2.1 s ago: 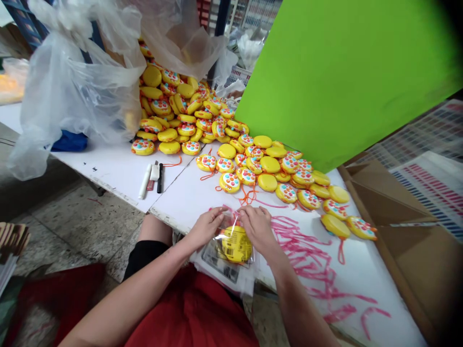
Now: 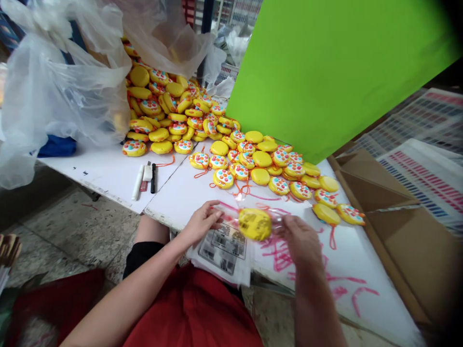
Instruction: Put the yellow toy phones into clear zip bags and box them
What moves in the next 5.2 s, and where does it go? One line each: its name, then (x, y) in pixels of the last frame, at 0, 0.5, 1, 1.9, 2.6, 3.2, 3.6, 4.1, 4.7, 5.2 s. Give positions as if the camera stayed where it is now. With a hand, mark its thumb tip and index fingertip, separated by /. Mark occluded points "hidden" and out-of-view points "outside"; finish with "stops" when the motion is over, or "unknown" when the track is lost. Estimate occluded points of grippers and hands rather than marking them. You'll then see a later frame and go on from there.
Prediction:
yellow round toy phone: (255, 224) (387, 237) hidden hidden hidden hidden hidden hidden hidden hidden
clear plastic bag: (257, 223) (393, 238) hidden hidden hidden hidden hidden hidden hidden hidden
yellow round toy phone: (326, 213) (326, 213) (318, 205) (237, 229) (226, 242) (227, 236) stops
clear plastic bag: (223, 247) (223, 247) (223, 247) (227, 247) (227, 244) (228, 237) (230, 233) stops
left hand: (222, 214)/(222, 205) (228, 229)/(235, 223) (228, 222)/(231, 219) (239, 224)/(238, 220) (239, 219)/(237, 215) (217, 208)/(219, 212) (217, 209)/(220, 208) stops
right hand: (288, 216)/(283, 220) (348, 211)/(360, 210) (310, 207)/(326, 206) (241, 211)/(236, 209) (253, 217)/(250, 208) (236, 212)/(228, 208) (248, 205)/(244, 200) (238, 204)/(241, 207) (237, 213)/(236, 211) (280, 203)/(278, 200)

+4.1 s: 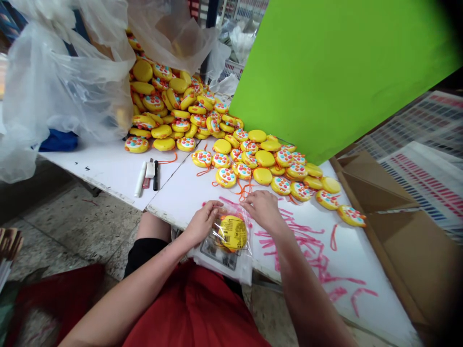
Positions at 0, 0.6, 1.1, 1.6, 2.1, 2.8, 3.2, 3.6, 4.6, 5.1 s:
yellow round toy phone: (232, 232) (234, 234) (233, 235) (233, 235) (234, 234) (233, 235) (234, 235) (234, 234) (235, 233) (352, 197)
clear plastic bag: (232, 232) (234, 233) (233, 233) (233, 234) (234, 234) (233, 235) (233, 232) (233, 232) (235, 233) (360, 201)
left hand: (219, 210)/(223, 208) (219, 211)/(224, 209) (219, 210)/(225, 208) (219, 210)/(225, 203) (220, 211)/(226, 203) (221, 214)/(230, 207) (220, 211)/(226, 205) (223, 211)/(225, 210) (218, 210)/(217, 217) (225, 211)/(223, 219)
right hand: (241, 203)/(244, 206) (239, 212)/(238, 210) (282, 203)/(280, 199) (233, 203)/(232, 198) (220, 205)/(223, 201) (226, 204)/(227, 205) (286, 202)/(287, 205) (274, 208)/(269, 204) (264, 213)/(257, 214) (381, 228)/(377, 224)

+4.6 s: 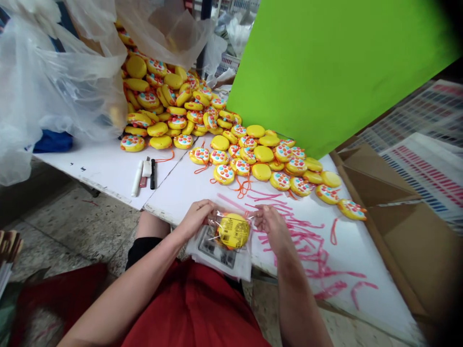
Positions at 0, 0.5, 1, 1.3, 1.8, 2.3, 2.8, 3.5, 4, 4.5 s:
yellow round toy phone: (234, 230) (353, 191) hidden hidden hidden hidden hidden hidden hidden hidden
clear plastic bag: (234, 230) (359, 195) hidden hidden hidden hidden hidden hidden hidden hidden
yellow round toy phone: (352, 209) (352, 209) (352, 209) (352, 209) (352, 209) (342, 208) (334, 208) (317, 209) (333, 186) (262, 191)
clear plastic bag: hidden (223, 239) (219, 230) (217, 227) (214, 218) (217, 223) (217, 223) (217, 223) (217, 223) (218, 228)
yellow round toy phone: (328, 194) (328, 194) (328, 194) (328, 194) (328, 194) (328, 194) (362, 173) (305, 195) stops
stack of clear bags: (220, 256) (220, 256) (230, 245) (230, 241) (226, 227) stops
left hand: (216, 208)/(214, 215) (223, 208)/(221, 216) (225, 207)/(220, 214) (223, 204)/(217, 211) (223, 199)/(222, 199) (219, 202)/(224, 199) (219, 201)/(224, 198) (222, 206)/(222, 201) (223, 202)/(223, 200) (225, 203)/(228, 201)
right hand: (262, 210)/(255, 211) (381, 222)/(378, 217) (212, 275)/(219, 233) (222, 251)/(215, 237) (224, 248)/(220, 228) (347, 185)/(354, 187) (307, 196)/(315, 191) (314, 210)/(320, 201) (343, 182)/(355, 177) (271, 189)/(278, 177)

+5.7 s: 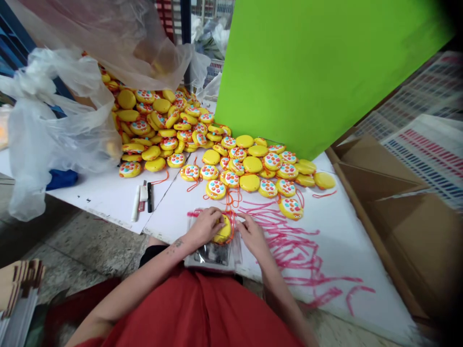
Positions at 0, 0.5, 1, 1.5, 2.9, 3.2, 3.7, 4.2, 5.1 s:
yellow round toy phone: (223, 229) (218, 241) (219, 242) (222, 244) (221, 240) stops
clear plastic bag: (216, 246) (218, 236) (220, 240) stops
left hand: (224, 225)/(223, 224) (214, 214)/(210, 202) (218, 218)/(222, 219) (216, 220)/(222, 219) (214, 217)/(220, 215) (214, 217)/(220, 213) (214, 216)/(219, 213) (213, 216)/(219, 213) (211, 219)/(217, 220)
right hand: (239, 222)/(237, 216) (239, 216)/(238, 207) (225, 217)/(221, 206) (255, 212)/(252, 208) (285, 226)/(286, 226) (281, 226)/(278, 222) (288, 225)/(287, 225) (318, 227)/(310, 213) (247, 227)/(242, 224)

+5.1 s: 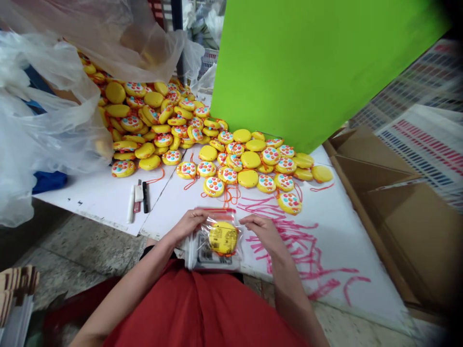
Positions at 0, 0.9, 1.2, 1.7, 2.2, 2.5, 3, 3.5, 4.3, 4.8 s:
yellow round toy phone: (223, 238) (362, 199) hidden hidden hidden hidden hidden hidden hidden hidden
clear plastic bag: (222, 237) (380, 196) hidden hidden hidden hidden hidden hidden hidden hidden
yellow round toy phone: (289, 202) (289, 202) (288, 200) (298, 205) (251, 207) (228, 208) (222, 224) (220, 227) (220, 240) (221, 242)
left hand: (209, 218)/(215, 219) (216, 221)/(216, 215) (218, 227)/(217, 222) (219, 226)/(215, 224) (220, 226)/(216, 207) (220, 227)/(220, 223) (220, 225)/(218, 224) (221, 223)/(219, 222) (212, 215)/(213, 218) (214, 217)/(221, 213)
right hand: (246, 224)/(241, 221) (365, 213)/(381, 206) (285, 200)/(299, 192) (290, 210)/(303, 198) (253, 214)/(259, 199) (230, 213)/(234, 203) (233, 210)/(229, 208) (234, 218)/(232, 205) (233, 213)/(231, 205) (218, 211)/(221, 211)

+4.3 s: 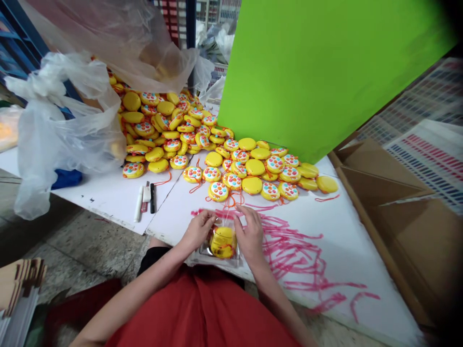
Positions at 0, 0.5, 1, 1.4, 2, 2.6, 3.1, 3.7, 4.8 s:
yellow round toy phone: (224, 242) (224, 244) (224, 242) (222, 239) (222, 237) (224, 238) (281, 211) hidden hidden
clear plastic bag: (222, 238) (224, 240) (224, 239) (222, 236) (222, 236) (224, 237) (285, 212) hidden hidden
yellow round toy phone: (218, 191) (218, 191) (218, 191) (218, 191) (218, 191) (218, 191) (218, 191) (217, 191) (237, 206)
left hand: (217, 218)/(217, 220) (218, 219)/(226, 216) (216, 219)/(224, 218) (210, 215)/(213, 216) (210, 217)/(213, 214) (205, 220)/(209, 222) (207, 225)/(210, 223) (222, 230)/(219, 225) (221, 225)/(217, 220)
right hand: (237, 216)/(235, 208) (223, 213)/(225, 214) (234, 212)/(236, 214) (292, 214)/(294, 218) (236, 219)/(235, 219) (245, 221)/(244, 222) (311, 211)/(322, 205) (214, 198)/(217, 184) (242, 210)/(245, 197)

